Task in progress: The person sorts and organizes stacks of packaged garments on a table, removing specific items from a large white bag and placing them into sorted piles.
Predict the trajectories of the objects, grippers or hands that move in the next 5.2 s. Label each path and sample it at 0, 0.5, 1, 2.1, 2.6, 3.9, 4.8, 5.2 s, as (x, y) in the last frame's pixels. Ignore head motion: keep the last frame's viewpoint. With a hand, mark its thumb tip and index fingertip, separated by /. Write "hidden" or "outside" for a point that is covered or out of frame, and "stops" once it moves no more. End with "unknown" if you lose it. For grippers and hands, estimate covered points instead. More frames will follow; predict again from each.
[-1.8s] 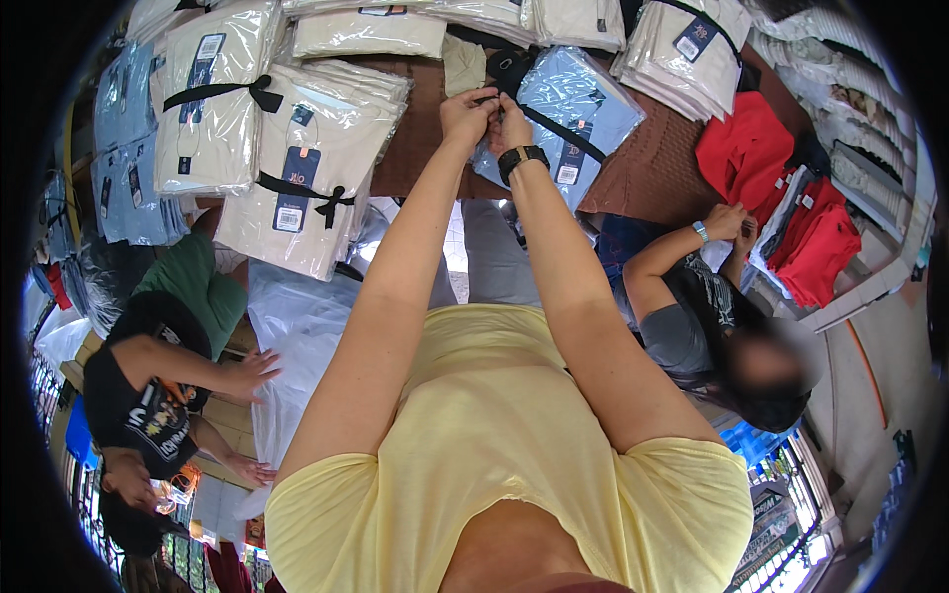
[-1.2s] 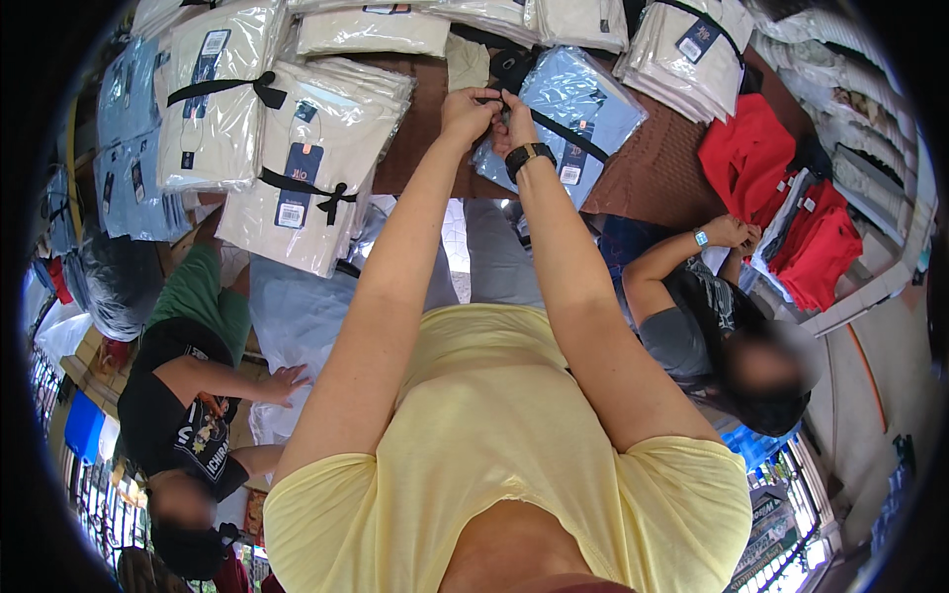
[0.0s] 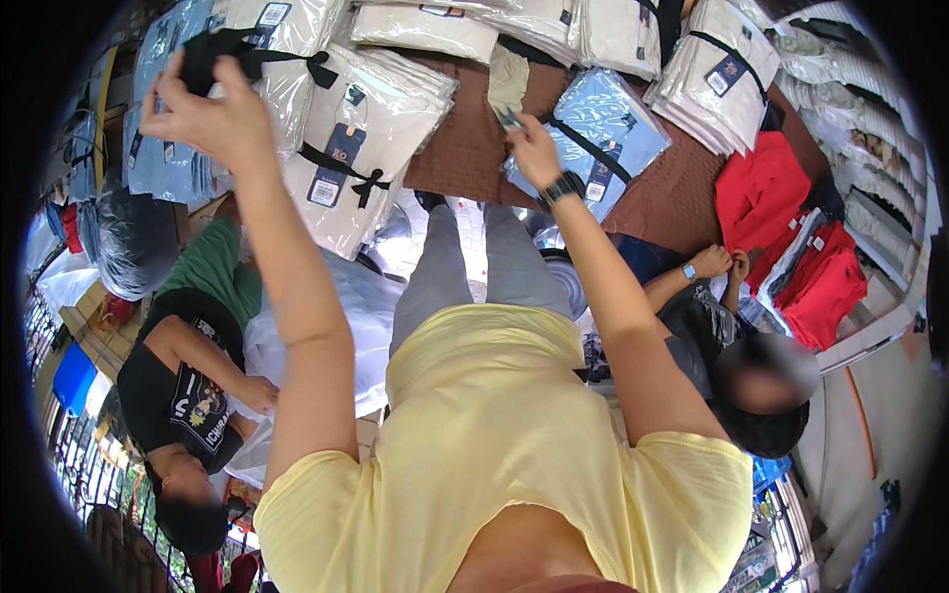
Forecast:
blue shirt bundle tied with black ribbon: (590, 145) (590, 145) (591, 150) outside outside stops
bunch of black ribbon: (220, 59) (246, 65) stops
small teal thread snips: (510, 120) (466, 88) (468, 94) (468, 94) (468, 94) hidden hidden hidden
large white plastic bag: (334, 341) (334, 341) (334, 341) (334, 341) (334, 341) (316, 439) (308, 414) (301, 436)
packaged light blue shirt: hidden hidden hidden hidden hidden (356, 313) (330, 326) (298, 408)
left hand: (239, 56)/(209, 42) (254, 71)/(217, 59) (550, 180)/(525, 143) (555, 129)/(535, 92) (376, 341)/(359, 342) (306, 388)/(284, 389) (287, 361)/(272, 354) (265, 365)/(259, 351)
right hand: (512, 129)/(512, 119) (477, 99)/(494, 81) (608, 175)/(606, 179) (623, 10)/outside (428, 223)/(425, 185) (354, 315)/(349, 303) (354, 333)/(347, 330) (319, 392)/(303, 395)

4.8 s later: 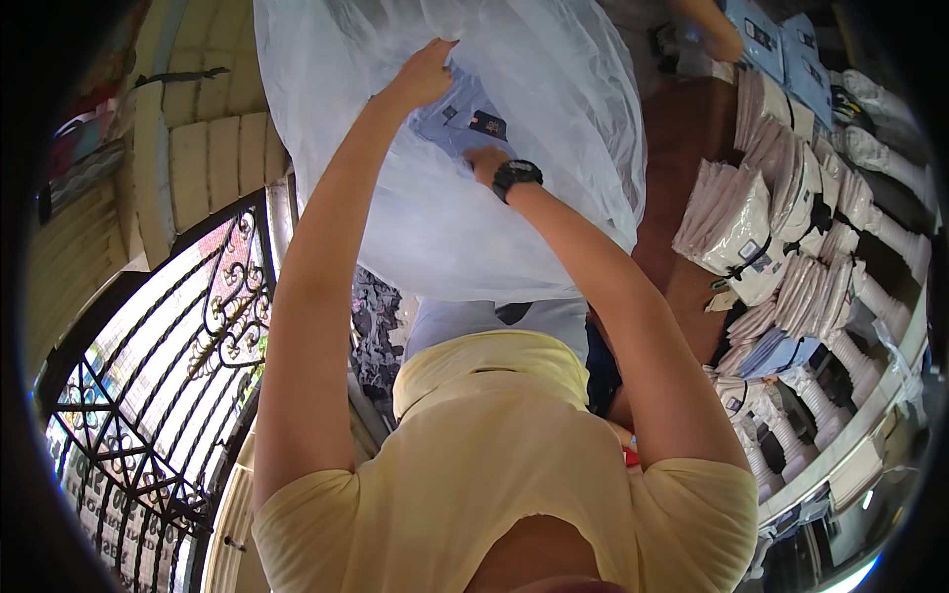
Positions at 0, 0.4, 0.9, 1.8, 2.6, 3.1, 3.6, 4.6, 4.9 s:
large white plastic bag: (460, 156) (415, 137) (484, 95) (405, 141) (468, 161) (475, 131) (473, 176) (452, 169) (452, 173)
packaged light blue shirt: (463, 122) (561, 180) (719, 372) (700, 327) (700, 327) hidden hidden hidden hidden
packaged light blue shirt: hidden hidden hidden (459, 152) (467, 134) (726, 364) (708, 309) stops
left hand: (447, 66)/(455, 38) (488, 41)/(476, 20) (587, 175)/(569, 104) (448, 216)/(443, 209) (474, 267)/(468, 255) (478, 247)/(477, 221) (498, 279)/(527, 264) (499, 283)/(526, 256) (499, 280)/(526, 255)
right hand: (471, 164)/(464, 150) (621, 246)/(628, 224) (712, 392)/(715, 385) (477, 129)/(485, 118) (483, 168)/(473, 160) (719, 418)/(722, 397) (710, 361)/(708, 364) (486, 88)/(510, 58) (479, 125)/(490, 104)

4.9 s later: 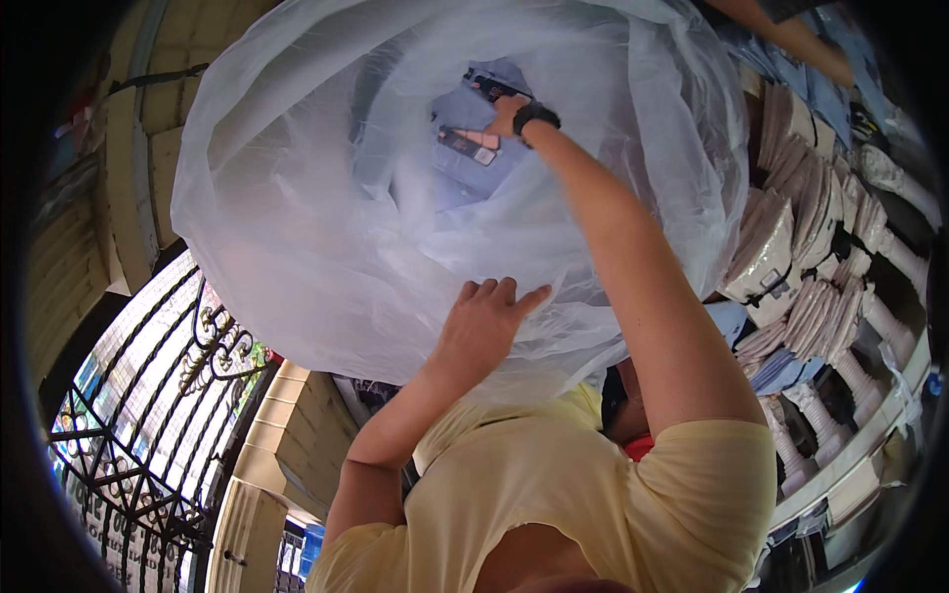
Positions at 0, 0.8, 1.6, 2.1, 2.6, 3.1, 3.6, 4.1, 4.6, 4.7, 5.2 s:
large white plastic bag: (460, 193) (529, 188) stops
packaged blue shirts with orange tags: (472, 151) (476, 177) (396, 163) (424, 183) (418, 210) (365, 183) (394, 190) (577, 246) (651, 256) (647, 249) (622, 248)
packaged light blue shirt: hidden hidden hidden (501, 112) (501, 112) (473, 143) (479, 145) (760, 374) (735, 429) (731, 424) (716, 352)
left hand: (514, 316)/(545, 289) (440, 193)/(398, 186) (397, 177)/(373, 170) (389, 176)/(383, 171) (357, 226)/(357, 204) (369, 211)/(352, 214) (385, 213)/(360, 215) (522, 265)/(503, 243) (579, 260)/(579, 229) (573, 256)/(571, 225) (538, 270)/(531, 238)
right hand: (484, 130)/(497, 106) (486, 163)/(478, 152) (501, 93)/(526, 62) (473, 171)/(479, 154) (456, 135)/(440, 148) (493, 139)/(487, 121) (494, 140)/(493, 133) (714, 404)/(728, 400) (727, 458)/(730, 457) (728, 449)/(729, 449) (711, 369)/(718, 379)

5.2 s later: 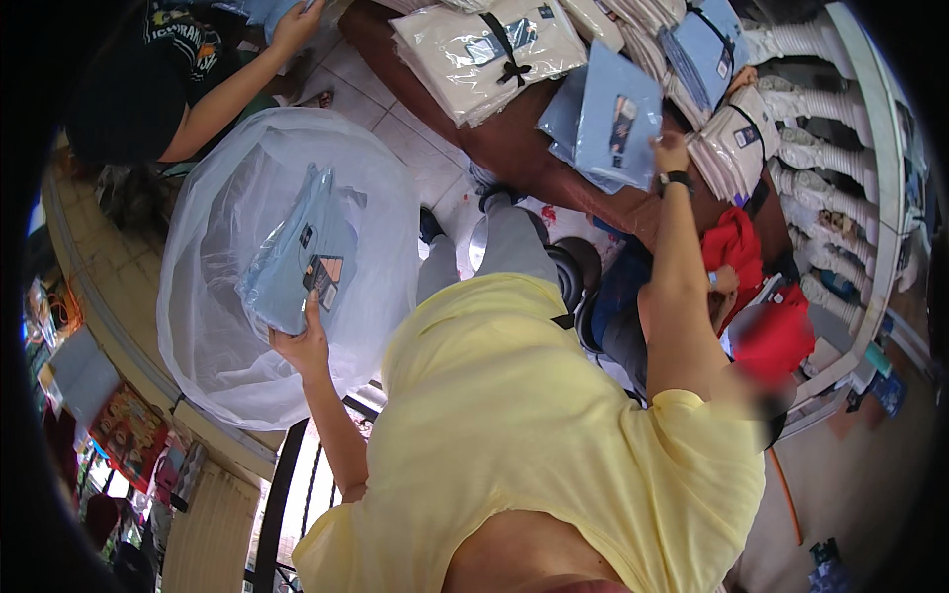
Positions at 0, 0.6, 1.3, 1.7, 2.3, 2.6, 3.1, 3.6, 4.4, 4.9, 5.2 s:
large white plastic bag: (289, 270) (289, 270) (289, 270) (289, 270) (289, 270) (289, 270) (289, 270) (304, 295) (285, 268) stops
packaged blue shirts with orange tags: (304, 255) (426, 179) outside outside (511, 4) stops
packaged light blue shirt: (618, 119) (585, 120) stops
packaged light blue shirt: hidden (305, 253) (305, 253) (305, 253) (340, 243) (339, 246) (325, 245) (352, 338) (273, 347) (275, 327) (306, 240)
packaged light blue shirt: hidden hidden hidden hidden hidden hidden hidden hidden (344, 250) (339, 216) (392, 214)
left hand: (308, 303)/(290, 299) (404, 183)/(358, 151) (335, 281)/(314, 267) (271, 365)/(252, 385) (276, 351)/(250, 367) (284, 345)/(259, 354) (296, 316)/(277, 322) (306, 371)/(299, 369) (266, 359)/(245, 379) (281, 318)/(247, 319) (303, 257)/(269, 257)
right hand: (635, 134)/(655, 130) (493, 219)/(495, 147) (531, 3)/(538, 8) (492, 22)/(529, 6) (363, 246)/(361, 218) (357, 248)/(356, 214) (330, 227)/(330, 215) (316, 231)/(324, 233) (357, 237)/(351, 220) (350, 211)/(353, 206) (439, 222)/(430, 183)

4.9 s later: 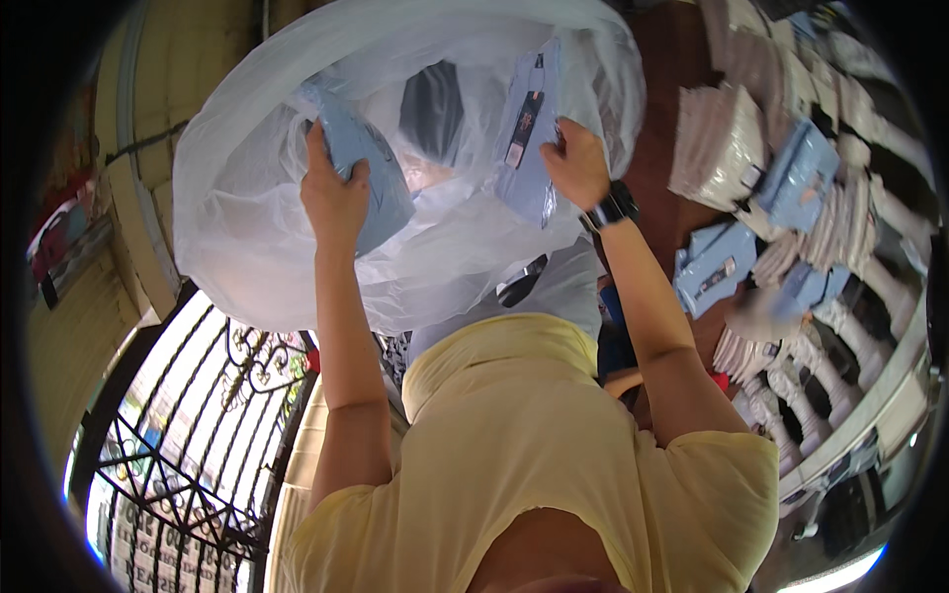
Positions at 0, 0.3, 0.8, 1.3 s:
packaged light blue shirt: (356, 166) (438, 102) (476, 105) (476, 105)
packaged light blue shirt: (531, 133) (624, 217) (656, 332) (716, 315)
left hand: (363, 160)/(323, 120) (415, 112)/(382, 76) (520, 183)/(497, 138) (529, 197)/(500, 142)
right hand: (549, 144)/(555, 143) (648, 268)/(670, 232) (654, 361)/(664, 348) (739, 318)/(734, 306)

